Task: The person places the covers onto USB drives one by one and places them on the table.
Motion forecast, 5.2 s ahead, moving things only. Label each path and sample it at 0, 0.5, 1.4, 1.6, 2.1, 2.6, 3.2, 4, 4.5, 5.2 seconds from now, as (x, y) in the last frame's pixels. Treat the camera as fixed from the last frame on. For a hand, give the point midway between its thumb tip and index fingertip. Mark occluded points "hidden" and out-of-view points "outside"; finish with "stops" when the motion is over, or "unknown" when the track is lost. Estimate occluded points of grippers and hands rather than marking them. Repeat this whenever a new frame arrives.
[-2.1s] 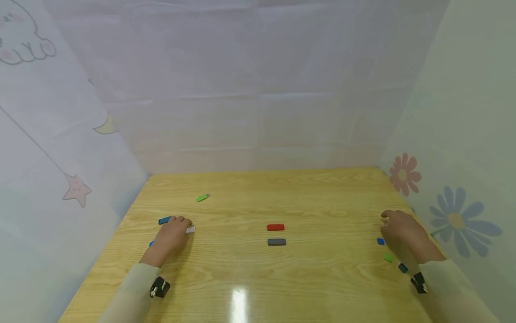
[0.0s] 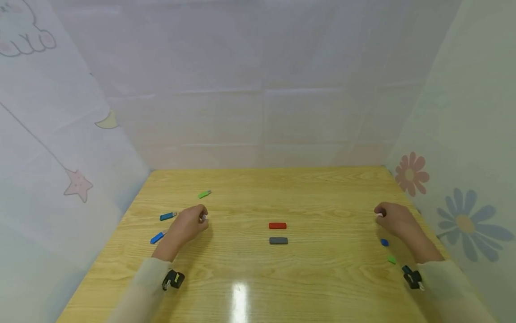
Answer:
white USB drive: hidden (213, 215) (231, 212) (237, 211) (248, 208) (259, 207) (270, 207) (273, 207) stops
white USB cap: hidden (363, 211) (331, 207) (325, 207) (312, 204) (301, 204) (289, 206) (286, 206) stops

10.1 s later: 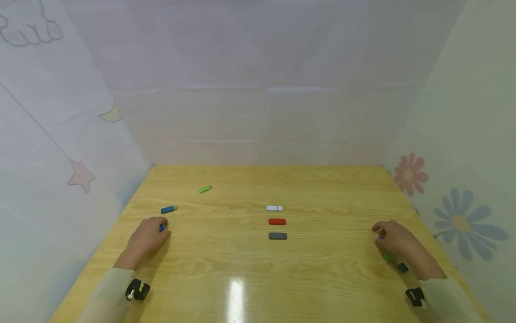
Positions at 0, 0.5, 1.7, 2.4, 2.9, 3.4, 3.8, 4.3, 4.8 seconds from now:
bright blue USB drive: (162, 228) (161, 229) (181, 222) (199, 218) (211, 216) (224, 216) (232, 216) (242, 215) (249, 216)
bright blue USB cap: (381, 236) (381, 239) hidden (349, 222) (341, 219) (334, 218) (325, 218) (319, 217) (314, 216)

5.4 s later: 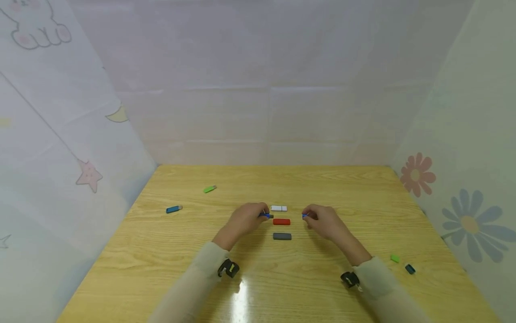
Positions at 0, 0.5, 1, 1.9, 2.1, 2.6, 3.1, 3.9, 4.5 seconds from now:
bright blue USB drive: (266, 215) (276, 216) (280, 217) (283, 216) (283, 216) (283, 213) (280, 218) (250, 225) (250, 229)
bright blue USB cap: (305, 216) (297, 215) (292, 216) (289, 216) (289, 216) (287, 213) (285, 218) (255, 227) (256, 230)
left hand: (274, 218) (283, 218) (287, 218) (290, 218) (290, 218) (288, 214) (288, 221) (256, 230) (257, 233)
right hand: (309, 218) (300, 216) (295, 217) (293, 219) (293, 219) (292, 215) (291, 218) (339, 231) (372, 242)

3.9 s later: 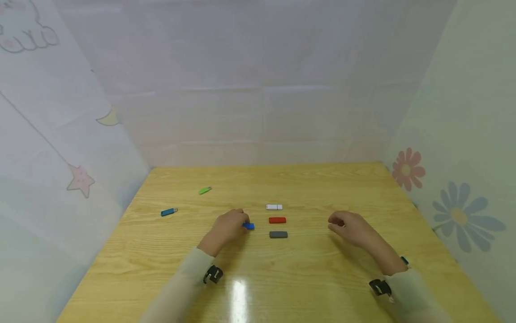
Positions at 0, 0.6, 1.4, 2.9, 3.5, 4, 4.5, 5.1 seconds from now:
dark teal USB drive: (168, 212) (168, 212) (168, 212) (171, 211) (171, 211) (173, 209) (187, 210) (207, 211)
dark teal USB cap: (405, 260) hidden hidden (403, 261) (402, 255) (397, 244) (385, 237) hidden
left hand: (253, 230) (254, 233) (231, 215) (178, 212) (176, 214) (179, 214) (192, 214) (213, 216)
right hand: (334, 227) (367, 237) (394, 247) (407, 264) (407, 258) (399, 246) (385, 240) (362, 235)

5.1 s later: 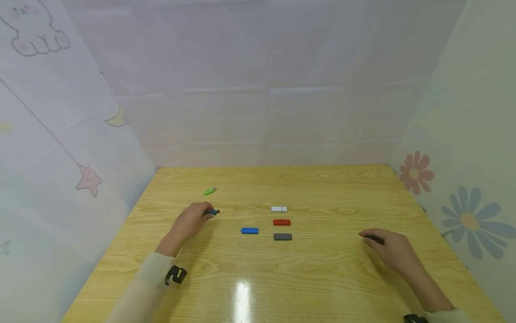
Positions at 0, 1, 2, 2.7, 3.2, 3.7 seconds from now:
dark teal USB drive: (211, 212) (236, 218) (256, 221) (267, 221) (273, 221) (277, 222)
dark teal USB cap: hidden (331, 229) (308, 225) (294, 223) (290, 222) (288, 221)
left hand: (218, 217) (242, 222) (262, 223) (275, 223) (280, 223) (283, 223)
right hand: (368, 239) (337, 231) (313, 228) (298, 226) (294, 225) (292, 224)

